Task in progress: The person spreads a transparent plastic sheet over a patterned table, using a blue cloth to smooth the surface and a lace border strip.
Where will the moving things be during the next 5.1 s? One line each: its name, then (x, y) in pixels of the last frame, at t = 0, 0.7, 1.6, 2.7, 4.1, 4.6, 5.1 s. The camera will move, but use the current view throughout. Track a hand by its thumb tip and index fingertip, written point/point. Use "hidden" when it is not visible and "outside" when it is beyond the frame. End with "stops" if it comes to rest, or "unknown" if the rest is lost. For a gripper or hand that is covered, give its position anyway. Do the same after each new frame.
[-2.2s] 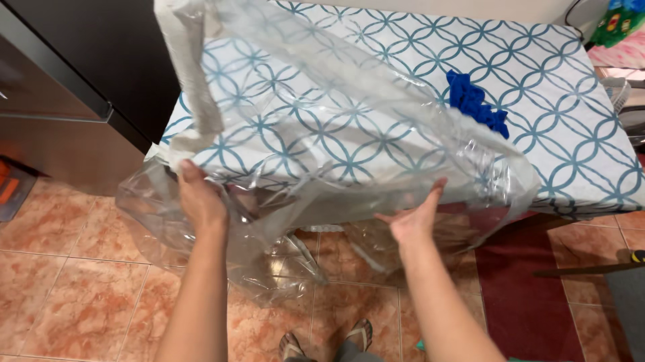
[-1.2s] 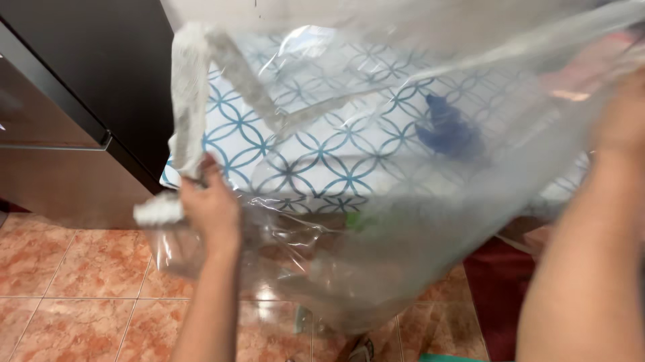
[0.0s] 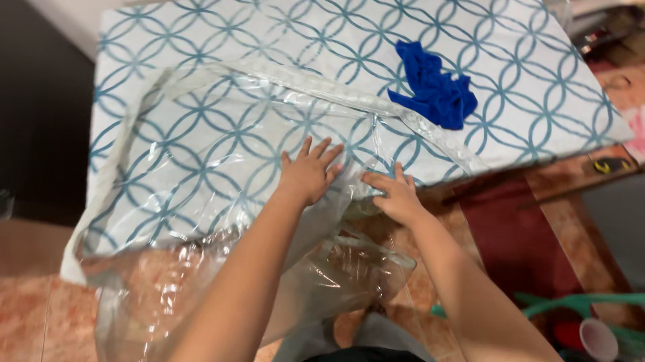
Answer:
transparent plastic sheet with lace border: (232, 216) (231, 222) (263, 213) (298, 221) (272, 243) (259, 227) (212, 239)
blue cloth: (435, 90) (435, 90) (435, 90) (435, 90) (331, 45) (251, 88) (175, 77)
left hand: (338, 166)/(338, 143) (290, 188)/(285, 172) (377, 179)/(363, 159) (416, 160)/(399, 140) (436, 221)/(447, 200) (240, 135)/(224, 124) (290, 180)/(268, 162)
right hand: (375, 202)/(361, 179) (436, 191)/(469, 178) (444, 95)/(449, 78) (572, 125)/(601, 112) (363, 100)/(358, 83) (314, 148)/(298, 137) (245, 141)/(232, 123)

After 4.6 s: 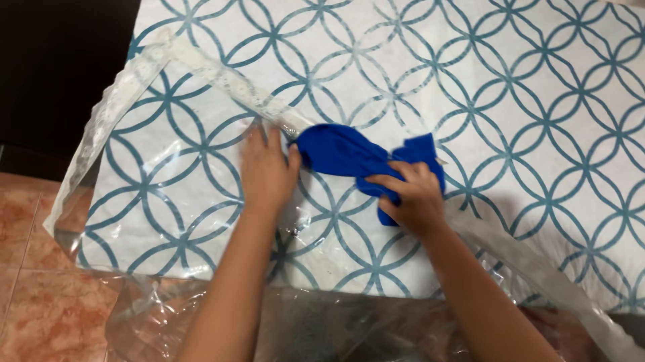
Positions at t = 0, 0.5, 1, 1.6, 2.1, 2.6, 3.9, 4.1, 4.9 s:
transparent plastic sheet with lace border: (292, 282) (234, 281) (249, 264) (219, 258) (217, 246) (212, 227) (207, 242) (210, 243) (231, 254)
blue cloth: (373, 169) (302, 154) (287, 148) (234, 114) (175, 68) (153, 47) (247, 131) (215, 97) (240, 115)
left hand: (302, 157)/(287, 135) (343, 231)/(322, 195) (255, 139)/(239, 108) (221, 100)/(200, 87) (189, 71)/(183, 73) (186, 73)/(181, 67) (150, 41)/(145, 38) (192, 80)/(187, 57) (248, 117)/(226, 76)
right hand: (383, 200)/(370, 181) (308, 170)/(300, 143) (294, 169)/(284, 150) (272, 131)/(266, 114) (216, 103)/(203, 81) (197, 77)/(188, 60) (266, 157)/(259, 136) (237, 120)/(228, 105) (253, 148)/(240, 115)

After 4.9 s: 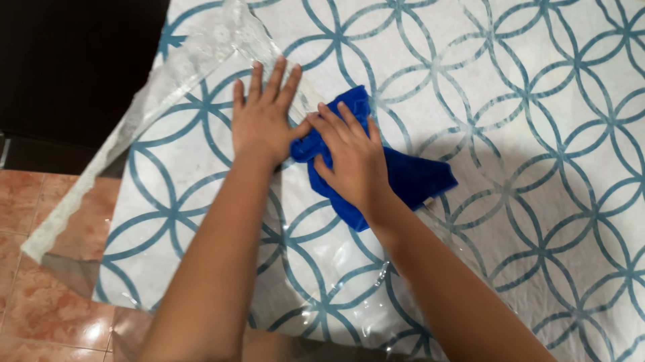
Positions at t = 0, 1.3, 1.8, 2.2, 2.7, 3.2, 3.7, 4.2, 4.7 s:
transparent plastic sheet with lace border: (287, 282) (341, 323) (288, 293) (318, 301) (324, 298) (312, 305) (309, 300) (318, 302) (343, 321)
blue cloth: (363, 164) (470, 282) (489, 294) (434, 228) (492, 278) (450, 240) (491, 290) (547, 351) (521, 331)
left hand: (317, 118)/(297, 63) (401, 201)/(407, 176) (437, 251)/(433, 229) (380, 172)/(382, 170) (395, 168)/(381, 158) (393, 170)/(370, 170) (394, 165)/(377, 165) (404, 168)/(385, 164) (534, 341)/(519, 264)
right hand: (321, 160)/(314, 120) (435, 283)/(428, 256) (456, 296)/(450, 276) (395, 231)/(393, 197) (454, 270)/(454, 251) (407, 228)/(412, 212) (455, 256)/(464, 240) (533, 314)/(549, 310) (548, 337)/(569, 317)

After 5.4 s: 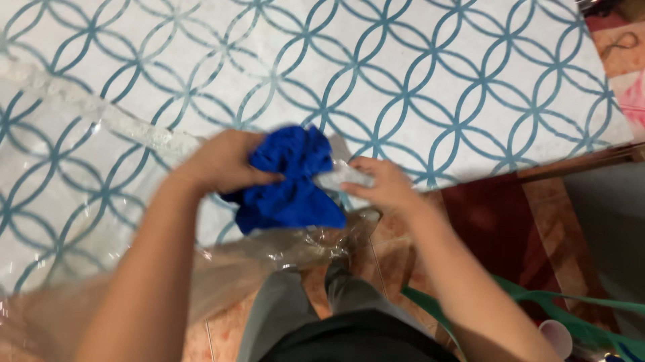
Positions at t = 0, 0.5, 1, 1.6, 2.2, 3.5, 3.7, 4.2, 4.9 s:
transparent plastic sheet with lace border: (207, 261) (208, 263) (242, 245) (268, 222) (214, 239) (165, 246) (169, 244) (183, 250) (193, 235)
blue cloth: (288, 181) (88, 177) (92, 172) (170, 158) (142, 153) (163, 142) (242, 127) (177, 156) (252, 128)
left hand: (274, 182)/(274, 155) (61, 182)/(49, 166) (64, 165)/(42, 147) (147, 148)/(116, 143) (138, 143)/(108, 138) (96, 142)/(99, 149) (95, 139)/(100, 149) (116, 145)/(114, 157) (88, 161)/(73, 150)
right hand: (343, 189)/(348, 165) (421, 190)/(429, 170) (516, 79)/(512, 75) (453, 40)/(456, 47) (137, 155)/(112, 104) (140, 160)/(138, 135) (219, 135)/(228, 117) (156, 178)/(149, 153) (232, 143)/(232, 122)

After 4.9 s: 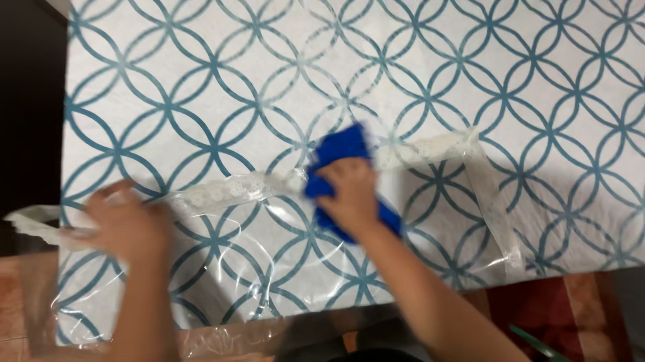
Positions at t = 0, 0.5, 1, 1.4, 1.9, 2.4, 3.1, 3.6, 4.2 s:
transparent plastic sheet with lace border: (277, 292) (287, 293) (294, 297) (297, 298) (243, 302) (263, 321) (234, 352) outside outside
blue cloth: (348, 184) (393, 170) (344, 192) (445, 160) (409, 176) (465, 155) (487, 167) stops
left hand: (167, 198)/(153, 186) (283, 170)/(272, 177) (287, 177)/(276, 187) (290, 170)/(281, 176) (372, 172)/(347, 168) (388, 217)/(370, 195) (369, 230)/(360, 219) outside/(530, 357) outside
right hand: (323, 196)/(326, 174) (379, 168)/(387, 150) (330, 201)/(329, 179) (436, 149)/(447, 137) (391, 177)/(397, 157) (451, 132)/(475, 107) (426, 279)/(418, 258) (440, 327)/(426, 302) (452, 306)/(441, 278)

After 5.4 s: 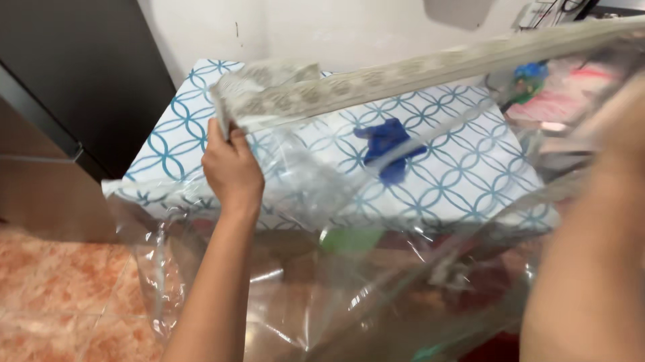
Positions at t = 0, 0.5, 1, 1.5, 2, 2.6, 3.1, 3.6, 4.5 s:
transparent plastic sheet with lace border: (343, 231) (326, 223) (327, 218) (292, 174) (248, 173) (225, 169) (213, 165) (202, 152) (212, 149)
blue cloth: (389, 149) (389, 149) (389, 149) (403, 142) (412, 136) (266, 89) (218, 88) (249, 101) (264, 110)
left hand: (235, 128)/(232, 128) (221, 108)/(257, 104) (300, 143)/(289, 138) (155, 72)/(148, 76) (166, 106)/(158, 108) (195, 101)/(195, 91) (194, 92)/(184, 95) (192, 86)/(182, 93) (201, 80)/(197, 89)
right hand: (596, 85)/(608, 61) (444, 117)/(444, 102) (434, 132)/(420, 131) (398, 160)/(414, 142) (422, 157)/(433, 145) (279, 112)/(286, 98) (207, 104)/(202, 82) (247, 123)/(245, 104) (258, 129)/(260, 109)

